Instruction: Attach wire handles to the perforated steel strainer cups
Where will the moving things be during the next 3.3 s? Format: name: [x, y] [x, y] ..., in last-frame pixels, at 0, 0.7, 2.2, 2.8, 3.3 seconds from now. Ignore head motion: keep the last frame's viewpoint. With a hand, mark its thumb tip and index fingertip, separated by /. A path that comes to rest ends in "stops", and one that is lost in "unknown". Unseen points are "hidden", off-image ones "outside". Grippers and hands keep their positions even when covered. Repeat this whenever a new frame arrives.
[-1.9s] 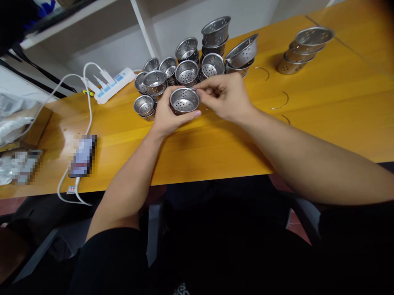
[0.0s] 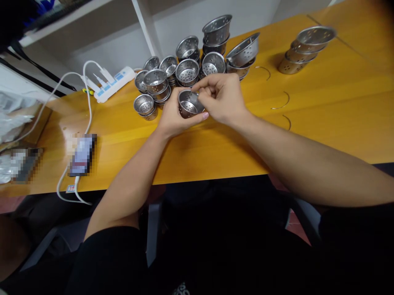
perforated steel strainer cup: [191, 103] [184, 102] [183, 98] [189, 90] [187, 95]
left hand: [205, 121]/[191, 91] [196, 121]/[189, 92] [193, 113]/[183, 86] [187, 106]/[178, 82] [186, 107]/[179, 88]
right hand: [186, 94]/[193, 97] [184, 107]/[197, 99] [189, 107]/[187, 103] [190, 100]/[193, 94] [189, 104]/[192, 101]

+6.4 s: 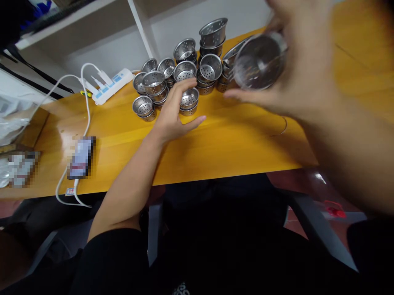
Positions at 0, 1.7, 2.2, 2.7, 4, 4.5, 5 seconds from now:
perforated steel strainer cup: [260, 61] [190, 99] [185, 99] [185, 99] [178, 93] [177, 95] [181, 97]
curved wire handle: [284, 129] hidden [265, 123] hidden [236, 76] [202, 85] [203, 82]
left hand: [201, 124]/[196, 83] [198, 121]/[190, 87] [197, 119]/[187, 86] [196, 119]/[186, 86] [191, 110]/[171, 75] [194, 113]/[173, 80] [194, 114]/[174, 83]

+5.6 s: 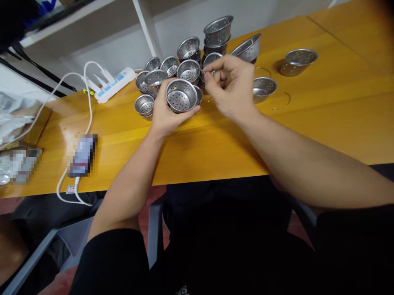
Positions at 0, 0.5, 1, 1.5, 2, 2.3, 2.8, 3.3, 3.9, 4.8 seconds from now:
curved wire handle: [206, 83] [205, 85] [200, 91] [199, 90] [201, 86] [200, 91] [200, 92] [200, 91] [195, 95] [197, 95]
left hand: [196, 114]/[178, 81] [195, 111]/[179, 82] [198, 113]/[181, 79] [197, 114]/[181, 81] [196, 114]/[182, 79] [196, 113]/[181, 83] [198, 126]/[183, 83] [199, 121]/[186, 83] [196, 113]/[186, 84] [193, 109]/[179, 80]
right hand: [192, 78]/[204, 76] [189, 81]/[201, 78] [183, 91]/[192, 86] [183, 89]/[191, 87] [188, 83]/[195, 82] [185, 91]/[193, 88] [189, 94]/[193, 93] [188, 91]/[192, 90] [183, 109]/[197, 99] [185, 100]/[192, 95]

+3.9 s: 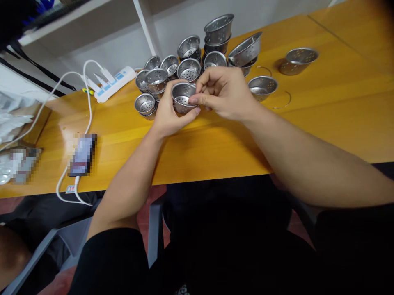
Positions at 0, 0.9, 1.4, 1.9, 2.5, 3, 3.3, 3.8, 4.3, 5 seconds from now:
perforated steel strainer cup: [184, 97] [180, 93] [181, 94] [186, 87] [189, 89] [188, 89] [188, 89] [188, 90] stops
perforated steel strainer cup: [263, 87] [263, 87] [263, 87] [263, 87] [263, 87] [263, 87] [263, 87] [263, 87] [263, 87] [243, 99]
left hand: [197, 112]/[186, 82] [193, 108]/[179, 79] [193, 110]/[180, 78] [190, 108]/[174, 72] [187, 105]/[180, 82] [186, 100]/[181, 83] [186, 101]/[180, 82] [191, 105]/[178, 76] [190, 103]/[181, 73] [201, 111]/[199, 83]
right hand: [184, 108]/[197, 97] [186, 99]/[192, 94] [186, 113]/[181, 105] [188, 98]/[190, 90] [190, 100]/[191, 93] [189, 98]/[189, 90] [188, 99]/[188, 90] [189, 104]/[187, 83] unknown

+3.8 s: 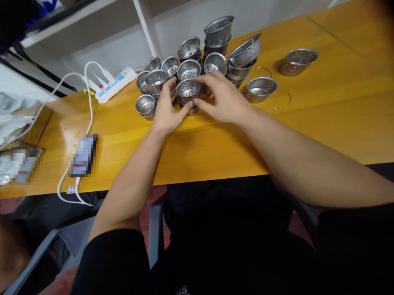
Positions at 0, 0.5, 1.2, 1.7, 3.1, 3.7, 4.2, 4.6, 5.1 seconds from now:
perforated steel strainer cup: [261, 89] [261, 89] [242, 100] [240, 98] [194, 84] [190, 83] [179, 88] [182, 90] [182, 87]
curved wire handle: [288, 102] [288, 102] hidden hidden [282, 101] [273, 93] [218, 69] [219, 80] [207, 81]
left hand: [191, 105]/[178, 77] [190, 104]/[182, 74] [201, 111]/[199, 84] [201, 112]/[201, 89] [197, 111]/[183, 74] [196, 107]/[174, 64] [195, 106]/[172, 70] [194, 110]/[175, 75] [193, 108]/[173, 71]

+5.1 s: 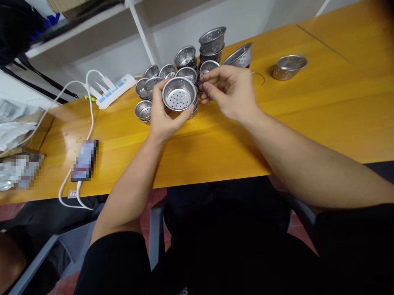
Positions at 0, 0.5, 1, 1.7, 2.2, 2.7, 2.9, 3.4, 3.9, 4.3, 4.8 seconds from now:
perforated steel strainer cup: [179, 94] [179, 101] [182, 99] [188, 102] [184, 102] [184, 102] [184, 102] [180, 99] [180, 95] [176, 87] [179, 83]
curved wire handle: [203, 88] [204, 91] [202, 95] [200, 94] [195, 102] [194, 101] [194, 101] [196, 98] hidden hidden hidden
left hand: [190, 113]/[171, 79] [193, 112]/[172, 84] [192, 116]/[177, 84] [201, 127]/[186, 88] [196, 123]/[186, 90] [199, 116]/[187, 92] [197, 119]/[187, 91] [192, 115]/[179, 85] [192, 112]/[179, 85] [184, 105]/[163, 74] [181, 104]/[163, 74]
right hand: [196, 86]/[200, 86] [194, 86]/[193, 85] [188, 92]/[197, 93] [185, 93]/[192, 93] [190, 112]/[196, 102] [184, 112]/[196, 105] [184, 113]/[195, 106] [188, 105]/[191, 98] [185, 117]/[181, 101] [187, 105]/[187, 80] [190, 100]/[183, 82]

